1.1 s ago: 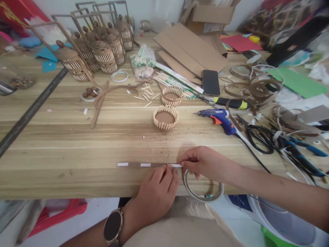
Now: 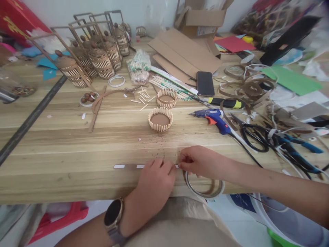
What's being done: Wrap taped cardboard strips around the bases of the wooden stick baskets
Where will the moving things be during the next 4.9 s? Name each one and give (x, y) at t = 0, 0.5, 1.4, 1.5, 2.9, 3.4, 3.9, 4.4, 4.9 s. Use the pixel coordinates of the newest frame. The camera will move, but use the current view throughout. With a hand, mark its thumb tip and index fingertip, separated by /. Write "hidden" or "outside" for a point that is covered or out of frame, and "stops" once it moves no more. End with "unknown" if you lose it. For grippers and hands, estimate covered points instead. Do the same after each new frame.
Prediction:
taped cardboard strip: (150, 166) (170, 170) (157, 155) (162, 160) (154, 110) (163, 111) (165, 110) (166, 114) (166, 114)
roll of white double-sided tape: (204, 180) (201, 181) (211, 179) (215, 159) (189, 110) (193, 123) (187, 127) (184, 126) (182, 123)
left hand: (170, 170)/(172, 172) (171, 172)/(174, 177) (155, 160)/(152, 166) (159, 164)/(156, 171) (142, 121)/(146, 109) (151, 130)/(158, 125) (155, 127)/(154, 129) (168, 131)/(165, 134) (171, 130)/(170, 133)
right hand: (181, 165)/(185, 171) (184, 169)/(185, 174) (203, 177)/(204, 180) (208, 167)/(202, 155) (199, 112)/(193, 105) (185, 132)/(178, 123) (184, 132)/(178, 121) (180, 130)/(171, 120) (179, 130)/(169, 120)

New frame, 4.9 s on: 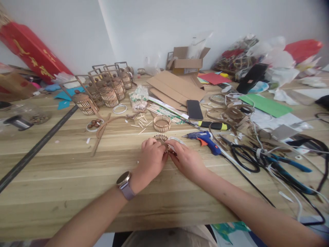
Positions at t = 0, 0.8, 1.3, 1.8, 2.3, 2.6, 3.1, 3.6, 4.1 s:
taped cardboard strip: (161, 138) (162, 137) (163, 137) (162, 137) (164, 136) (170, 140) (168, 171) (153, 192) (159, 190)
roll of white double-sided tape: (175, 145) (176, 148) (176, 147) (176, 148) (188, 140) (191, 141) (176, 156) (168, 156) (180, 175)
left hand: (166, 152)/(165, 155) (167, 153)/(165, 155) (167, 152)/(165, 155) (168, 152)/(165, 155) (167, 153)/(161, 156) (172, 145)/(174, 141) (162, 168)/(171, 178) (147, 190)/(152, 206) (157, 186)/(164, 194)
right hand: (173, 152)/(164, 143) (173, 154)/(167, 142) (173, 154)/(169, 142) (173, 154)/(168, 142) (182, 146)/(180, 135) (191, 149)/(194, 134) (178, 167)/(172, 157) (169, 165)/(165, 152) (172, 185)/(171, 177)

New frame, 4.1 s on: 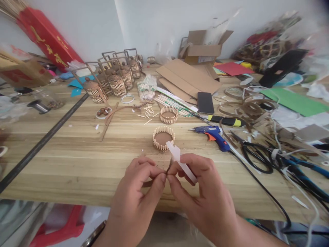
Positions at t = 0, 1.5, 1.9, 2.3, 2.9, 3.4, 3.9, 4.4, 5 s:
taped cardboard strip: (160, 176) (161, 175) (165, 171) (156, 172) (158, 166) stops
roll of white double-sided tape: (182, 165) (201, 158) (201, 154) (198, 158) (219, 155) (225, 195) (214, 190) (213, 192) (213, 188)
left hand: (159, 173)/(165, 181) (146, 172)/(152, 172) (148, 173)/(151, 172) (178, 182)/(182, 173) (179, 184)/(182, 174) (177, 191)/(180, 179) (177, 192)/(178, 188) (178, 190)/(179, 184) (179, 188)/(180, 176)
right hand: (174, 174)/(173, 165) (197, 166)/(191, 150) (198, 163)/(192, 152) (194, 165)/(186, 156) (214, 159)/(206, 152) (202, 185)/(201, 187) (192, 183)/(192, 184) (191, 180)/(191, 182) (192, 179)/(194, 184)

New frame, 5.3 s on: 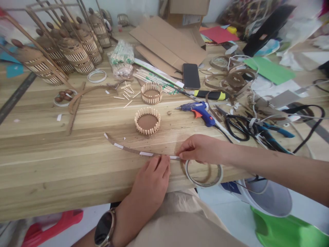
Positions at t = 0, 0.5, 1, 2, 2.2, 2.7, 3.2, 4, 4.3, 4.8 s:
taped cardboard strip: (145, 154) (145, 154) (145, 154) (136, 161) (135, 161) (128, 169) (139, 143) (143, 154) (147, 158) (148, 153)
roll of white double-sided tape: (204, 169) (207, 172) (209, 172) (201, 170) (201, 169) (197, 164) (203, 151) (193, 140) stops
black scissors: (233, 122) (233, 122) (233, 122) (233, 122) (233, 122) (233, 122) (233, 122) (233, 122) (233, 122) (263, 126)
left hand: (164, 168)/(168, 158) (162, 169)/(168, 158) (163, 169)/(169, 158) (166, 159)/(169, 156) (173, 159)/(175, 164) (167, 155)/(171, 165) (141, 138)/(144, 147) (154, 146)/(155, 154) (161, 147)/(161, 155) (165, 144)/(166, 153)
right hand: (181, 157)/(182, 164) (181, 154)/(185, 164) (181, 159)/(187, 165) (186, 157)/(187, 162) (184, 156)/(187, 163) (179, 155)/(182, 163) (194, 147)/(192, 143) (194, 148)/(194, 137) (243, 128)/(240, 122) (246, 129)/(251, 112)

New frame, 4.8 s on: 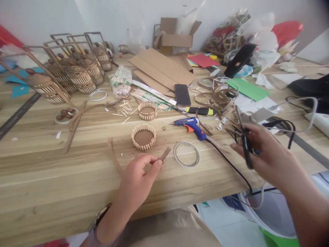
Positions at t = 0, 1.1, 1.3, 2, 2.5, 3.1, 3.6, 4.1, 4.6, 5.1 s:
taped cardboard strip: (144, 169) (137, 171) (137, 170) (136, 171) (135, 174) (122, 175) (134, 176) (133, 176) (132, 178) (134, 171)
black scissors: (245, 141) (197, 187) (218, 177) (226, 148) stops
left hand: (160, 160)/(162, 168) (175, 164)/(177, 175) (175, 163)/(176, 175) (181, 172)/(176, 173) (173, 185)/(175, 196) (148, 171)/(155, 181) (162, 182)/(158, 201) (163, 184)/(159, 199) (162, 187)/(162, 199) (166, 187)/(162, 190)
right hand: (231, 143)/(234, 128) (184, 191)/(179, 179) (200, 175)/(197, 165) (184, 168)/(184, 173) (177, 164)/(178, 173) (221, 141)/(220, 143) (186, 153)/(193, 163) (169, 179)/(162, 174) (170, 180)/(166, 182) (172, 181)/(170, 183)

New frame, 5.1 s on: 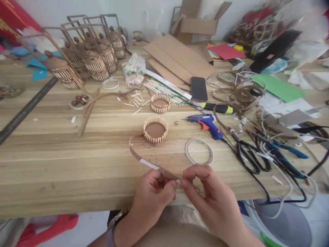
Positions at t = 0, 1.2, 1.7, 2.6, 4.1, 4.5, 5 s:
taped cardboard strip: (145, 163) (146, 162) (148, 166) (148, 169) (148, 170) (148, 171) (128, 179)
left hand: (179, 183)/(173, 185) (174, 177)/(172, 189) (172, 177)/(175, 191) (174, 180)/(177, 193) (174, 181)/(173, 198) (173, 183)/(177, 194) (149, 176)/(155, 181)
right hand: (186, 178)/(185, 180) (186, 177)/(180, 173) (187, 177)/(179, 177) (188, 179)/(181, 179) (188, 178)/(180, 181) (189, 177)/(191, 178) (245, 142)/(248, 139)

